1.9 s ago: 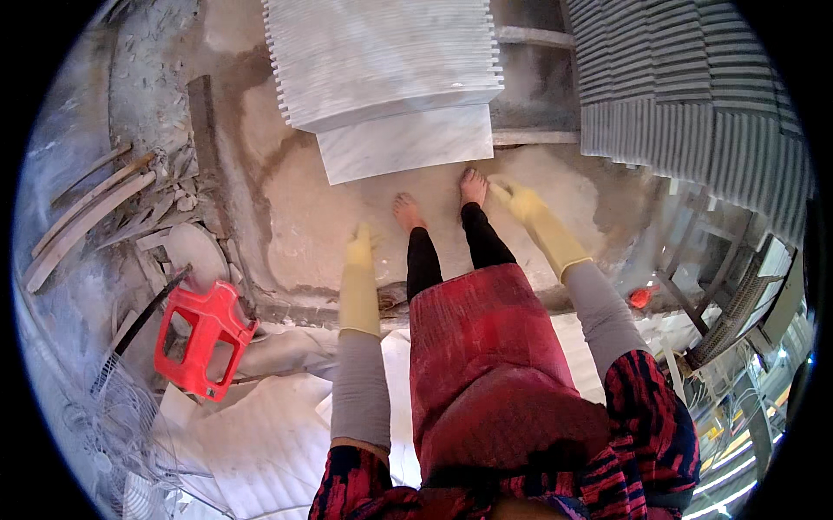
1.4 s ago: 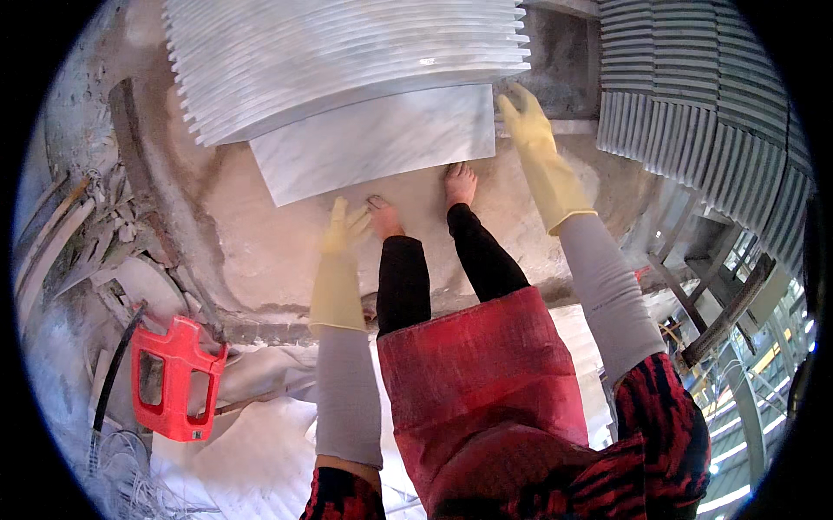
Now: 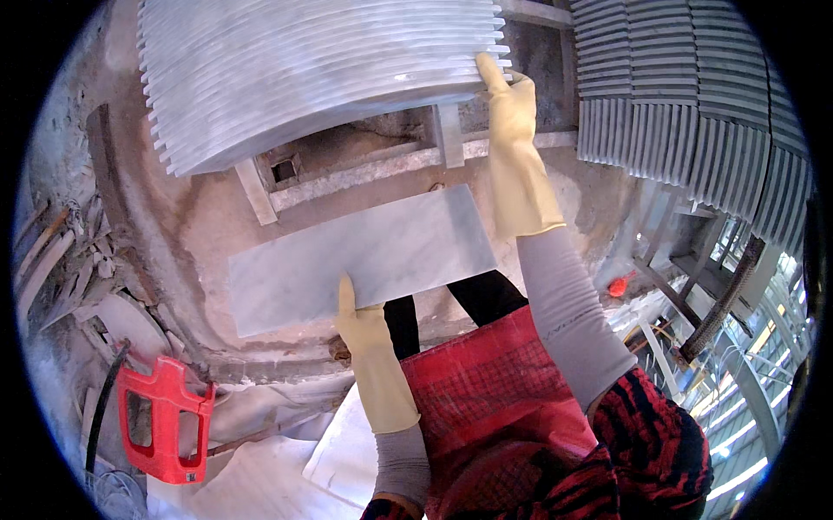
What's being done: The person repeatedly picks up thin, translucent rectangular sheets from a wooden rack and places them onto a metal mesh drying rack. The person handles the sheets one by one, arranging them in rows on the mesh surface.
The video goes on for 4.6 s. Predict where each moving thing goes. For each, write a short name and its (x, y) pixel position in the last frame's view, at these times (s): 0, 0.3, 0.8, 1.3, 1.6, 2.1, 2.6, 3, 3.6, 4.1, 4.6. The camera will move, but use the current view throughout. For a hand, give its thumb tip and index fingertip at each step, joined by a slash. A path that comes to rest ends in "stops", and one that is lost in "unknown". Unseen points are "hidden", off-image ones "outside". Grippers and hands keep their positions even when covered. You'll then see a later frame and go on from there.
white marble tile: (362, 257) (361, 259) (345, 250) (340, 245) (331, 254) (315, 268) (318, 377) (352, 484) hidden hidden hidden
white marble tile: (325, 117) (325, 117) (326, 119) (328, 129) (314, 134) (322, 147) (440, 214) (575, 331) (574, 385) (686, 374) (737, 334)
left hand: (344, 279)/(342, 263) (346, 275)/(343, 261) (337, 266)/(332, 253) (332, 261)/(325, 247) (327, 265)/(321, 252) (317, 274)/(310, 262) (325, 390)/(305, 366) (292, 507)/(279, 452) unknown
right hand: (478, 60)/(498, 72) (485, 57)/(497, 72) (482, 56)/(496, 73) (483, 70)/(485, 99) (458, 101)/(469, 91) (376, 146)/(372, 138) (511, 269)/(514, 261) (564, 392)/(564, 384) (574, 411)/(571, 403) (677, 403)/(673, 394) (737, 344)/(731, 335)

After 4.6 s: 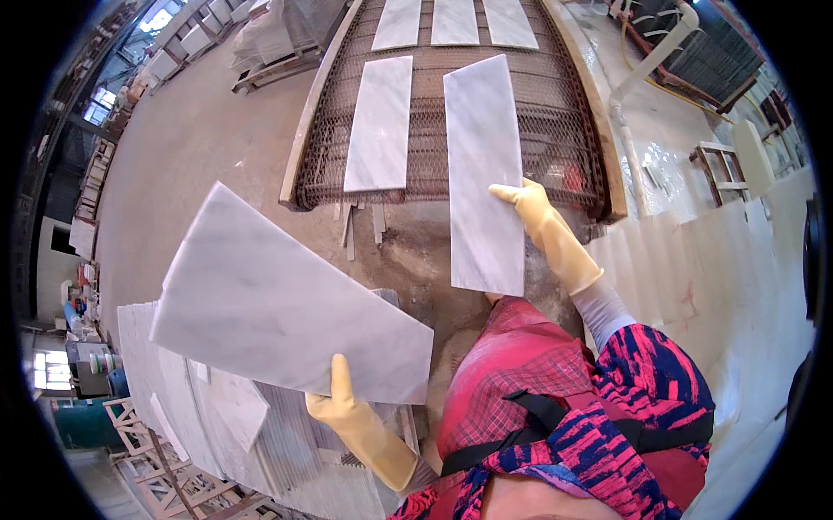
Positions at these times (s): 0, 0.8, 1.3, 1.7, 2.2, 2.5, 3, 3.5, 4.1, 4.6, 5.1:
white marble tile: (286, 312) (318, 266) (313, 274) (309, 204) (448, 144) (527, 113) (538, 112) (546, 117) stops
white marble tile: (484, 175) (447, 110) (450, 112) (466, 110) stops
left hand: (338, 356)/(323, 343) (348, 294)/(332, 288) (346, 305)/(333, 298) (342, 245)/(329, 233) (333, 200)/(340, 190) (374, 338)/(386, 333) (392, 347)/(394, 349) (397, 350)/(401, 350) (391, 381)/(395, 377) (401, 405)/(408, 399) (395, 420)/(398, 417)
right hand: (492, 188)/(492, 184) (454, 109)/(455, 113) (471, 102)/(476, 107) (426, 217)/(396, 211) (480, 144)/(469, 147) (539, 121)/(537, 127) (553, 121)/(551, 124) (590, 85)/(593, 76) (496, 177)/(499, 166) (506, 154)/(507, 144) (513, 179)/(515, 180)

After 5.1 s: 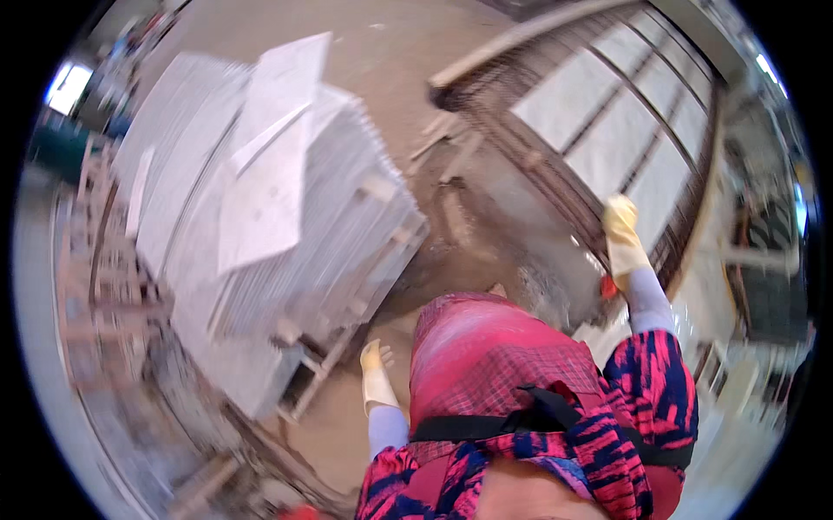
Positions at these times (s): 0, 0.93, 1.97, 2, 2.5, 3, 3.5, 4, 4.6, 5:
left hand: (375, 340)/(375, 339) (361, 409)/(364, 407) (322, 458)/(327, 456) (317, 458)/(321, 457) (278, 443)/(283, 441) (258, 413)/(260, 414) (256, 410)/(261, 415) (252, 412)/(258, 414) (256, 415)/(260, 414) (260, 415)/(261, 414)
right hand: (611, 206)/(611, 208) (488, 353)/(490, 345) (437, 431)/(444, 424) (428, 432)/(435, 424) (307, 425)/(316, 415) (279, 355)/(292, 346) stops

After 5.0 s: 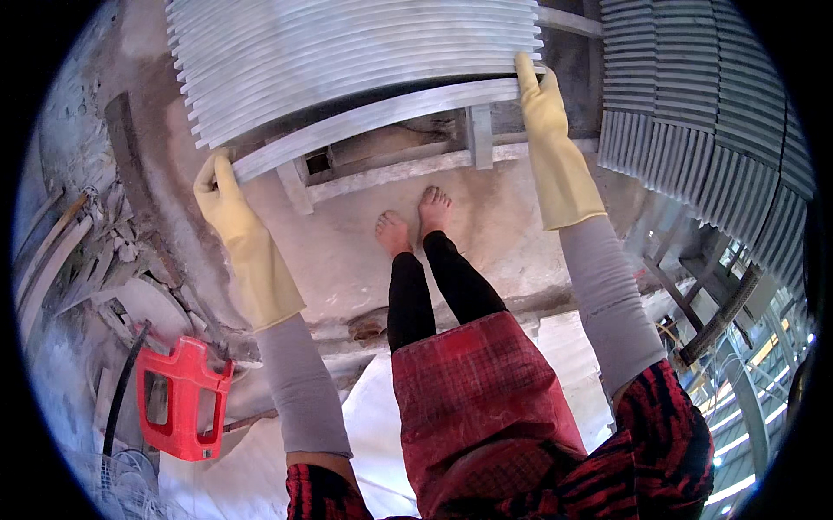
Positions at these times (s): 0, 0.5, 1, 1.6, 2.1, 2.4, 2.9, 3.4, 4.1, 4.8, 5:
small stack of marble tiles: (371, 116) (379, 143) (390, 145) (414, 237) (462, 394) (500, 448) (606, 418) (640, 394) (708, 353) (730, 299) (731, 289)
left hand: (222, 156)/(221, 153) (219, 176)/(245, 161) (216, 177)/(248, 162) (263, 242)/(283, 251) (296, 410)/(323, 393) (360, 506)/(385, 469) (601, 457)/(564, 399) (696, 370)/(657, 349) (764, 309)/(741, 297) (739, 270)/(722, 264) (735, 259)/(721, 254)
right hand: (519, 59)/(533, 68) (539, 103)/(532, 114) (505, 143)/(502, 100) (520, 220)/(514, 213) (603, 370)/(587, 346) (623, 409)/(611, 386) (667, 415)/(649, 392) (663, 405)/(646, 389) (710, 373)/(696, 362) (756, 308)/(746, 299) (758, 297)/(750, 290)

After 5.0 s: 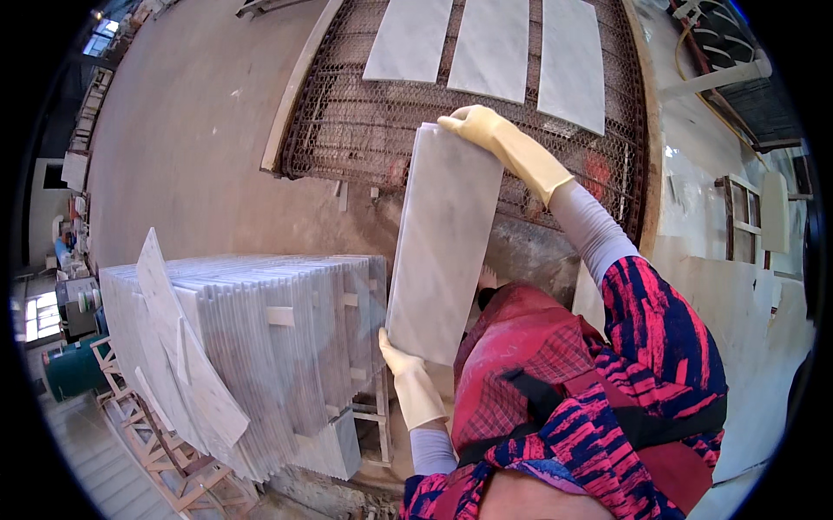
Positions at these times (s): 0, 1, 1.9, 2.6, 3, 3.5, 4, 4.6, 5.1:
small stack of marble tiles: (442, 242) (441, 240) (434, 241) (437, 236) (436, 238) (431, 242) (436, 234) (438, 232) (451, 227)
left hand: (379, 329)/(394, 316) (374, 325)/(391, 313) (376, 315)/(402, 298) (381, 309)/(403, 296) (376, 311)/(397, 295) (373, 316)/(395, 300) (379, 308)/(399, 294) (378, 307)/(401, 294) (391, 301)/(401, 285)
right hand: (440, 123)/(450, 126) (502, 208)/(493, 217) (441, 305)/(439, 306) (442, 308)/(453, 323) (443, 306)/(453, 323) (439, 310)/(447, 318) (450, 314)/(465, 325) (446, 310)/(460, 323) (452, 313)/(455, 314)

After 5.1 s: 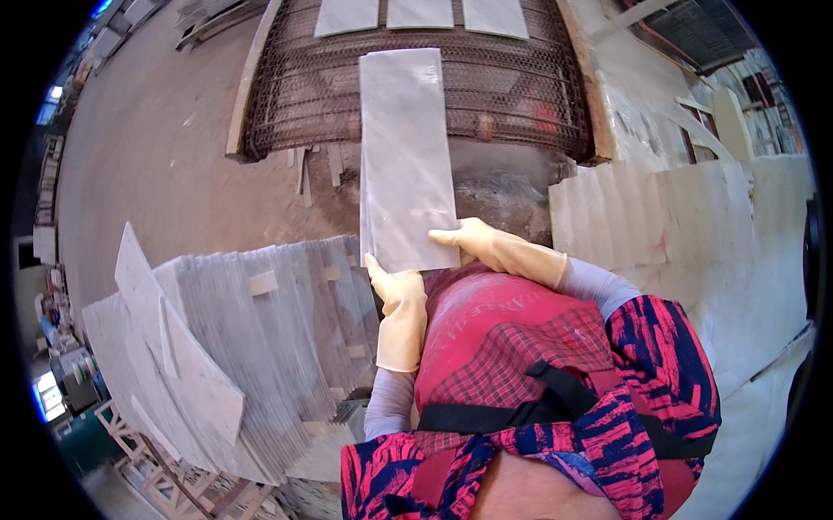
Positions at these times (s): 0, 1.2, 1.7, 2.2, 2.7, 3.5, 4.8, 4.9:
small stack of marble tiles: (406, 159) (392, 164) (399, 158) (390, 176) (382, 184) (357, 199) (396, 157) (393, 158)
white marble tile: hidden (407, 167) (422, 156) (461, 156) (465, 165) (438, 178) (503, 145) (495, 148)
left hand: (367, 251)/(375, 238) (401, 281)/(373, 256) (382, 246)/(398, 248) (364, 242)/(381, 238) (379, 253)/(374, 254) (360, 257)/(376, 257) (392, 240)/(393, 237) (386, 242)/(388, 239)
right hand: (430, 235)/(435, 243) (449, 253)/(454, 264) (452, 238)/(454, 244) (524, 208)/(523, 200) (521, 211)/(514, 215) (486, 231)/(477, 226) (522, 211)/(511, 204) (515, 213)/(505, 206)

